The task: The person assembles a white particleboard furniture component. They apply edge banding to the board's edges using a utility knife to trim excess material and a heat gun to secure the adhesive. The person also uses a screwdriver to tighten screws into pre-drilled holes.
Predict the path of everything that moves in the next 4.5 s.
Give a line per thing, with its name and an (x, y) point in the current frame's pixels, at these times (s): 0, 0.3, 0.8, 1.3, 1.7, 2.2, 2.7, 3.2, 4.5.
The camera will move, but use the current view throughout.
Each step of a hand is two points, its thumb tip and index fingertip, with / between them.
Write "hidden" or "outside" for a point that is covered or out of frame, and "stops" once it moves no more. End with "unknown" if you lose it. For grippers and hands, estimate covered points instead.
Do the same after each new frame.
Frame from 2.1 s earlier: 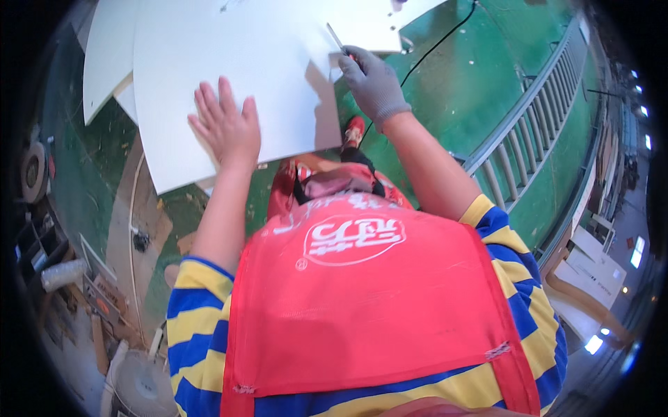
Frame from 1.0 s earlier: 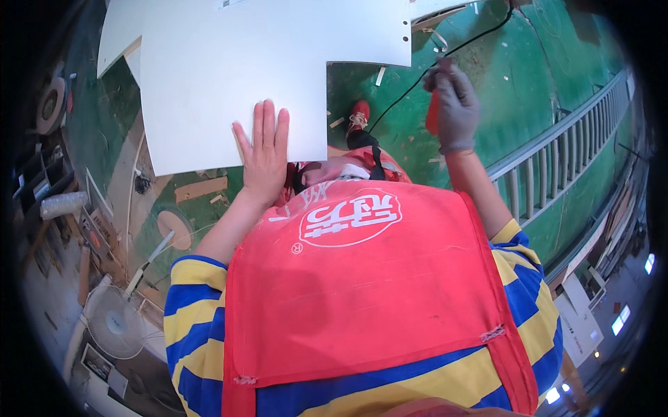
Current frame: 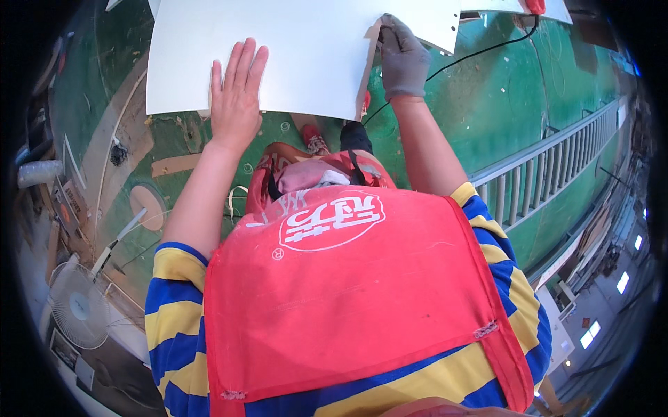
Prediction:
white notched particleboard panel: (277, 36) (273, 48) (273, 50) (273, 52) (273, 66) (276, 58) (287, 18) (288, 16) (270, 25)
left hand: (243, 93)/(265, 48) (245, 92)/(267, 47) (248, 93)/(267, 47) (242, 94)/(264, 46) (247, 89)/(272, 44) (246, 90)/(268, 46) (279, 107)/(281, 53) (328, 1)/outside (305, 15)/outside
right hand: (384, 29)/(386, 18) (382, 31)/(380, 17) (375, 127)/(353, 114) (383, 26)/(382, 16) (379, 53)/(373, 34) (385, 77)/(374, 58) (394, 115)/(393, 96) (373, 65)/(379, 48) (415, 87)/(426, 78)

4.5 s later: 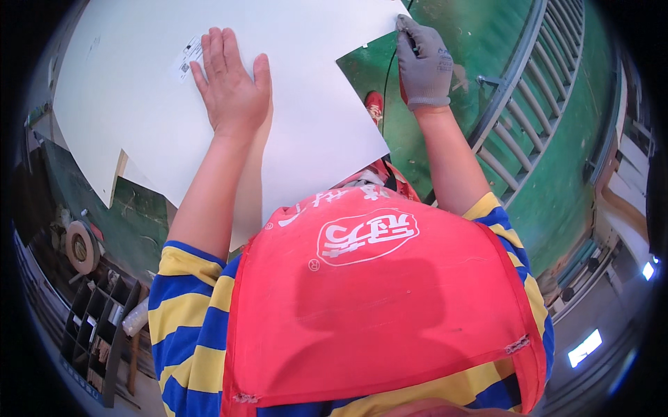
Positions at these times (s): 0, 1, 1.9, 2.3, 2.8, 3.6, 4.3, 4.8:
white notched particleboard panel: (245, 89) (248, 91) (244, 82) (238, 85) (232, 81) (202, 78) (191, 81) (182, 82)
orange utility knife: hidden hidden hidden hidden hidden (418, 94) (375, 61) outside
left hand: (261, 59)/(230, 31) (280, 48)/(246, 21) (274, 55)/(241, 26) (261, 64)/(227, 35) (252, 66)/(222, 37) (274, 62)/(240, 30) unknown
right hand: (400, 36)/(401, 20) (356, 49)/(357, 35) (353, 64)/(344, 47) (408, 29)/(405, 16) (431, 25)/(430, 13) (405, 100)/(404, 91) (373, 74)/(383, 52) (317, 12)/outside

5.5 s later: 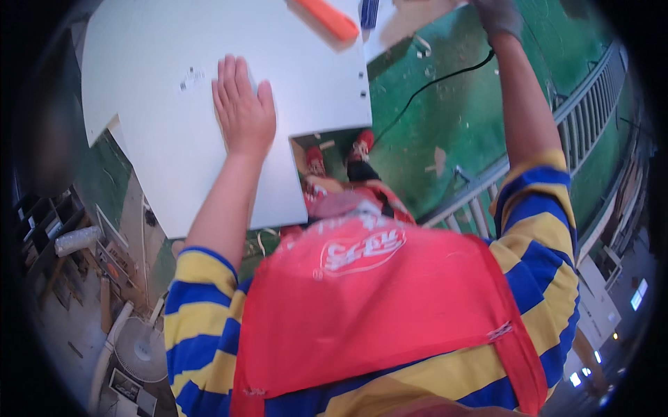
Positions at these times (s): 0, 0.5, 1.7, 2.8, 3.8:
white notched particleboard panel: (224, 94) hidden (218, 106) (222, 105) hidden
red heat gun: hidden (420, 237) (382, 244) (381, 240) (384, 234)
right hand: outside (414, 232)/(431, 214) (376, 224)/(391, 208) (378, 225)/(391, 209) (383, 227)/(395, 212)

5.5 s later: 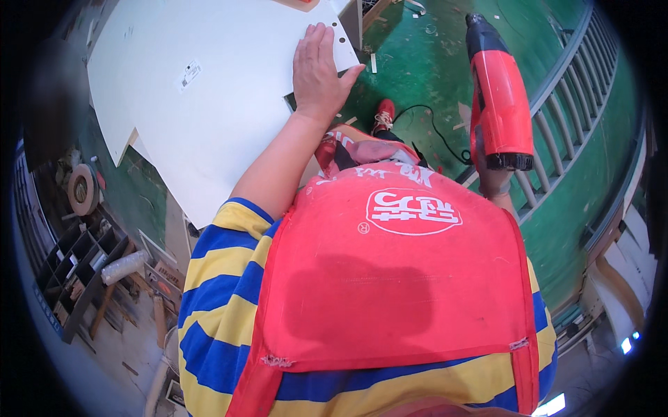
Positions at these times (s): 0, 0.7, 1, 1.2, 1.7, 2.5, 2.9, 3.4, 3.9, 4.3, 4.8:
white notched particleboard panel: (219, 89) (216, 69) (232, 106) (233, 102) (233, 99) (233, 101) (233, 101) (237, 101) (237, 99) stops
red heat gun: (500, 99) outside outside outside stops
left hand: (360, 65)/(331, 29) (350, 82)/(321, 39) (307, 74)/(285, 48) (260, 87)/(233, 74) (263, 81)/(236, 66) unknown

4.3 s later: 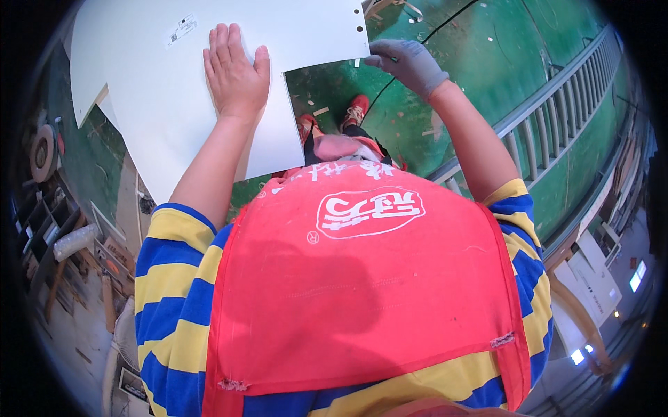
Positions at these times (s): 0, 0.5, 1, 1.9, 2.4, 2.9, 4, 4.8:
white notched particleboard panel: (219, 63) (219, 63) (224, 54) (217, 50) (168, 46) hidden hidden (181, 44)
orange utility knife: hidden hidden hidden outside outside hidden hidden (321, 28)
left hand: (263, 49)/(236, 25) (266, 47)/(238, 23) (273, 41)/(246, 17) (293, 155)/(281, 117) (198, 207)/(184, 168) unknown
right hand: (369, 58)/(370, 52) (390, 51)/(394, 50) (432, 40)/(424, 48) outside outside unknown

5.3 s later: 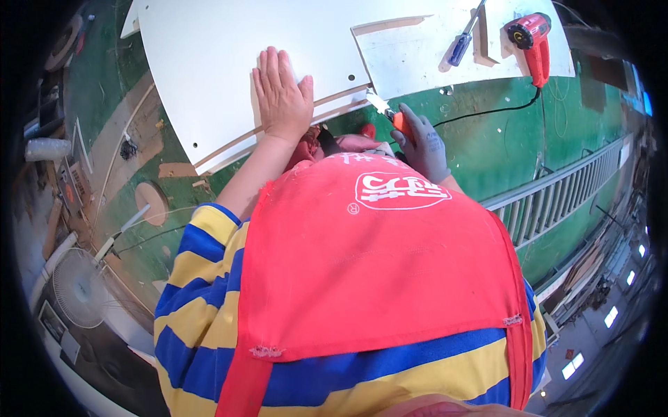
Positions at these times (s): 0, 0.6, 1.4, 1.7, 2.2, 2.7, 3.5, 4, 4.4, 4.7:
white notched particleboard panel: (250, 57) (254, 71) (260, 91) (258, 92) (260, 96) (259, 93) (259, 88) (259, 89) stops
orange utility knife: (397, 120) (410, 109) (401, 98) (401, 96) (406, 101) (400, 107) (397, 102) (398, 101) (399, 97) (401, 114)
right hand: (395, 133)/(403, 104) (403, 121)/(405, 98) (391, 114)/(380, 99) (392, 110)/(380, 95) (397, 114)/(384, 100) (389, 121)/(381, 116) (390, 119)/(381, 111) (391, 119)/(381, 108) (393, 112)/(384, 96) (403, 124)/(408, 104)

